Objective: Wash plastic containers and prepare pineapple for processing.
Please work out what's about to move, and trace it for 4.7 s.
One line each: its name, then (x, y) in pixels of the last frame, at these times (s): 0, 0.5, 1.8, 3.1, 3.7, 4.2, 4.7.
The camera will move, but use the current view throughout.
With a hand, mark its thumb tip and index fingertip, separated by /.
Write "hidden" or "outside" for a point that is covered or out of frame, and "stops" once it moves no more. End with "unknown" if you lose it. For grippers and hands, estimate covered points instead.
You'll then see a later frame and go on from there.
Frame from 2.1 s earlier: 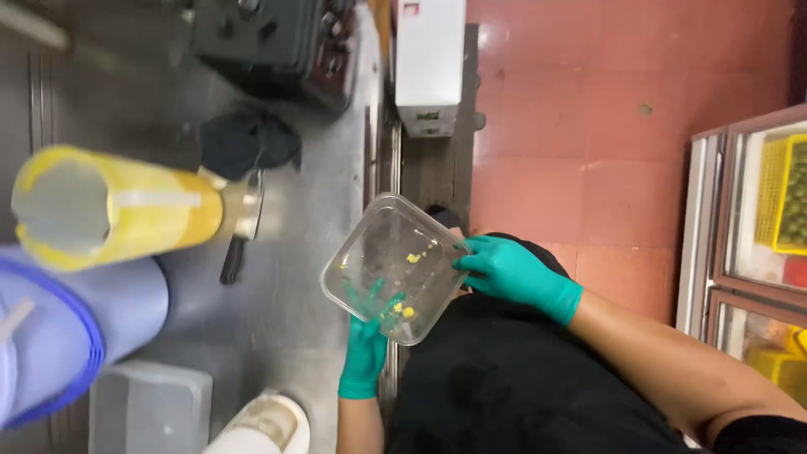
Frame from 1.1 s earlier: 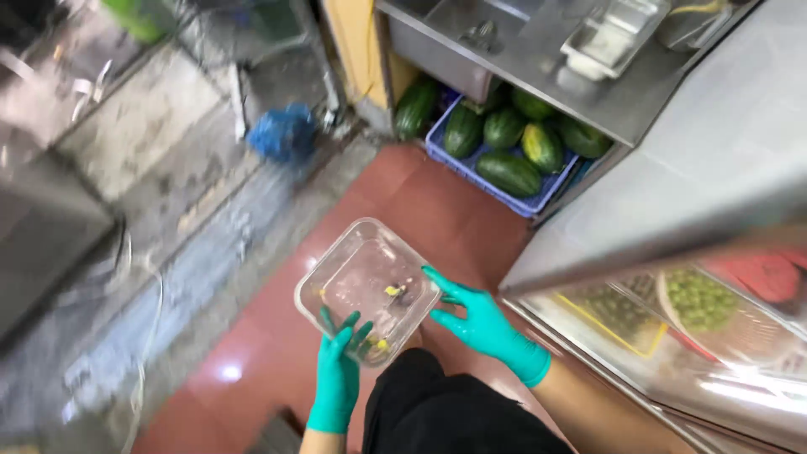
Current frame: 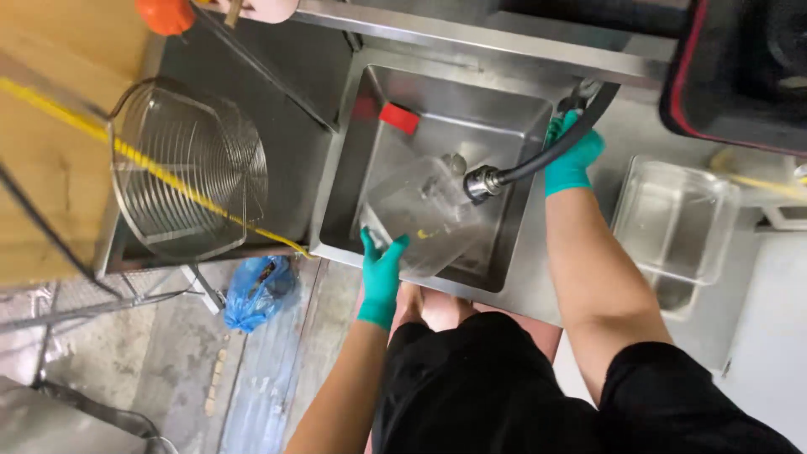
clear square plastic container: (420, 217) (442, 184) (437, 159) (399, 122) (440, 153) (437, 160) (440, 187)
black flexible faucet hose with spray head: (545, 156) (515, 142) (523, 134) (521, 135) (516, 142) (521, 148) (521, 148)
left hand: (403, 244)/(369, 228) (408, 202)/(413, 188) (429, 162)/(393, 131) (416, 163)/(370, 111) (409, 156)/(394, 134) (402, 171)/(394, 141) (402, 192)/(391, 157)
right hand: (579, 110)/(568, 111) (456, 155)/(457, 136) (457, 146)/(460, 122) (455, 140)/(459, 117) (456, 144)/(462, 120) (454, 185)/(457, 170) (415, 190)/(401, 164)

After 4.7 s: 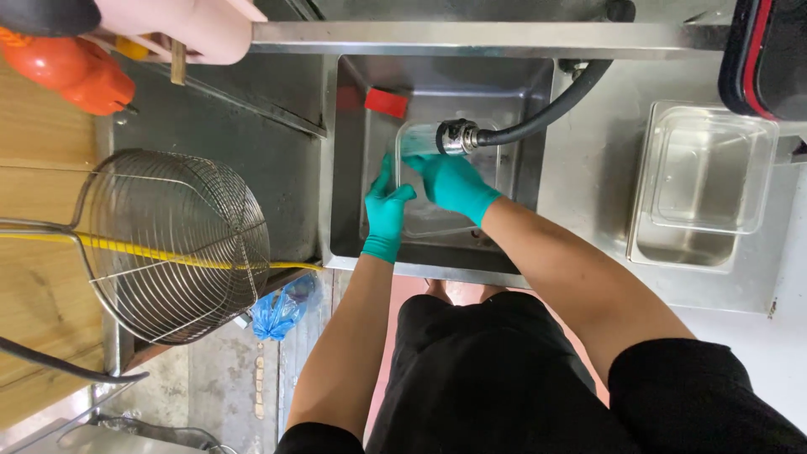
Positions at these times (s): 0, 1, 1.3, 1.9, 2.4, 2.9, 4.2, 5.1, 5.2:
clear square plastic container: (448, 177) (408, 160) (393, 131) (386, 193) (559, 221) (680, 187) (720, 194) stops
clear rectangular plastic food pan: (712, 169) (712, 169) (712, 169) (712, 169) (777, 187) (755, 198) (726, 184) stops
metal tap handle: (571, 67) (572, 80) (576, 75) (588, 67) stops
left hand: (408, 189)/(389, 153) (400, 189)/(354, 143) (419, 187)/(363, 138) (403, 242)/(332, 227) (524, 234)/(498, 205) (649, 201)/(611, 177) (659, 261)/(663, 239) unknown
right hand: (422, 184)/(402, 160) (575, 86)/(569, 83) (586, 76)/(578, 73) (739, 208)/(793, 197) outside/(806, 235) outside outside outside (670, 103)/outside

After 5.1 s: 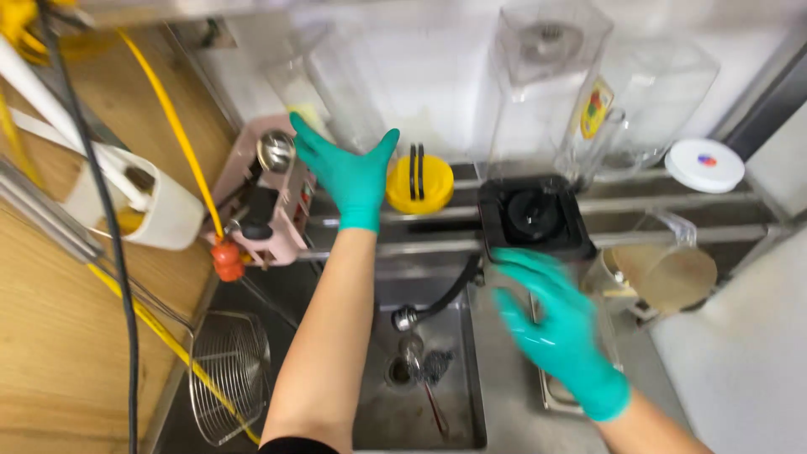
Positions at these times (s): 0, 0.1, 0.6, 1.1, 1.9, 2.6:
clear round plastic jar: (330, 98) (326, 94) (335, 92) (434, 163) outside (799, 89)
yellow lid with black handle: (419, 183) (419, 183) (417, 175) (723, 152) (767, 152) (767, 152)
left hand: (390, 134)/(293, 118) (383, 114)/(277, 110) (408, 147)/(282, 126) (524, 242)/(443, 182) (779, 160)/(738, 103) (672, 261)/(682, 239)
right hand: (500, 289)/(503, 259) (436, 245)/(443, 207) (390, 202)/(396, 167) (687, 184)/(744, 145) (757, 193)/outside (764, 158)/outside

